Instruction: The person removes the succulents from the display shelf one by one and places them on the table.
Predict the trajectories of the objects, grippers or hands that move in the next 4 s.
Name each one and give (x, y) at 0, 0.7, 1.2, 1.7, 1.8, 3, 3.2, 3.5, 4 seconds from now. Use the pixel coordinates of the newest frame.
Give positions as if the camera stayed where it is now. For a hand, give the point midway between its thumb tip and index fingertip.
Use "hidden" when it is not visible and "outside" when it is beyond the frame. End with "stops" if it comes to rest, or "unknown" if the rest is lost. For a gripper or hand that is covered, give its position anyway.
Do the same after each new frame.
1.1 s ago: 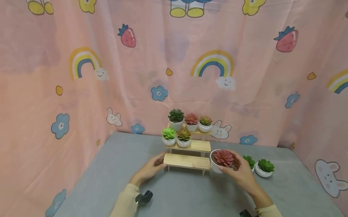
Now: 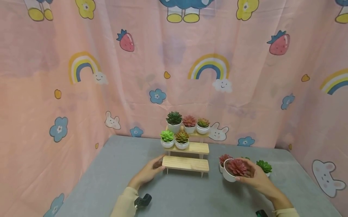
large red succulent in white pot: (235, 169) (231, 176) (231, 177) stops
right hand: (239, 165) (236, 173) (236, 176) (236, 176) (236, 176) (239, 165) (238, 164) (228, 160) (206, 154)

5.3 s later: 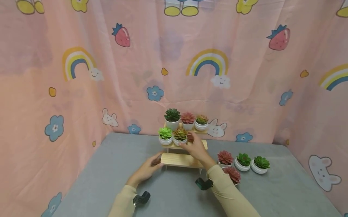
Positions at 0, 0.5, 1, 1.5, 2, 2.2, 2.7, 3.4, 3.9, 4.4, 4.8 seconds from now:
yellow-brown succulent in ribbed white pot: (181, 136) (180, 137) (183, 138) (191, 142) (206, 149) (212, 151) (225, 156) (239, 162) (246, 164) (253, 168) (254, 173)
right hand: (188, 137) (186, 137) (187, 139) (195, 142) (210, 148) (216, 150) (229, 153) (243, 160) (250, 162) (256, 166) (256, 171)

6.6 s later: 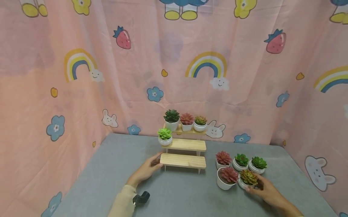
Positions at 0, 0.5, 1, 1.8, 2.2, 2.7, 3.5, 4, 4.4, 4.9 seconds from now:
right hand: (252, 178) (256, 173) (247, 162) (219, 154) (205, 151) (188, 147) (178, 139) (172, 138) stops

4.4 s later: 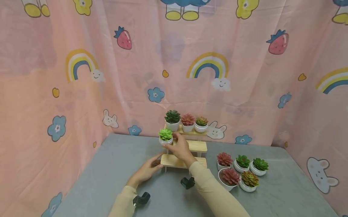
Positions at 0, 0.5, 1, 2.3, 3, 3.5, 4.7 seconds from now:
lime green succulent in white pot: (166, 137) (166, 138) (166, 140) (216, 152) (256, 165) (269, 171) (268, 185)
right hand: (172, 139) (172, 139) (171, 141) (220, 152) (260, 164) (272, 170) (272, 184)

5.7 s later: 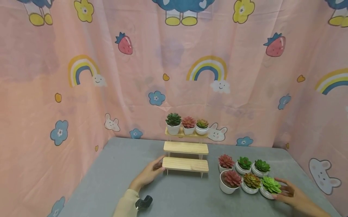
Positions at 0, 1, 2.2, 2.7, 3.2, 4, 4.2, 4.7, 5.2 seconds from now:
right hand: (277, 183) (268, 161) (234, 146) (225, 141) (219, 137) (208, 125) (207, 124) (206, 126) (210, 126)

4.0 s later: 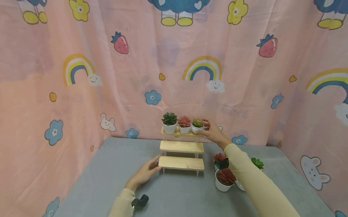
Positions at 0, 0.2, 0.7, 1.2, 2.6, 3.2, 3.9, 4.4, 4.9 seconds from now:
small orange-green succulent in white pot: (197, 125) (197, 125) (198, 126) (202, 126) (213, 140) (217, 147) (221, 161) (223, 175) (226, 188)
right hand: (204, 124) (202, 123) (201, 125) (206, 125) (216, 138) (219, 146) (223, 159) (225, 171) (230, 185)

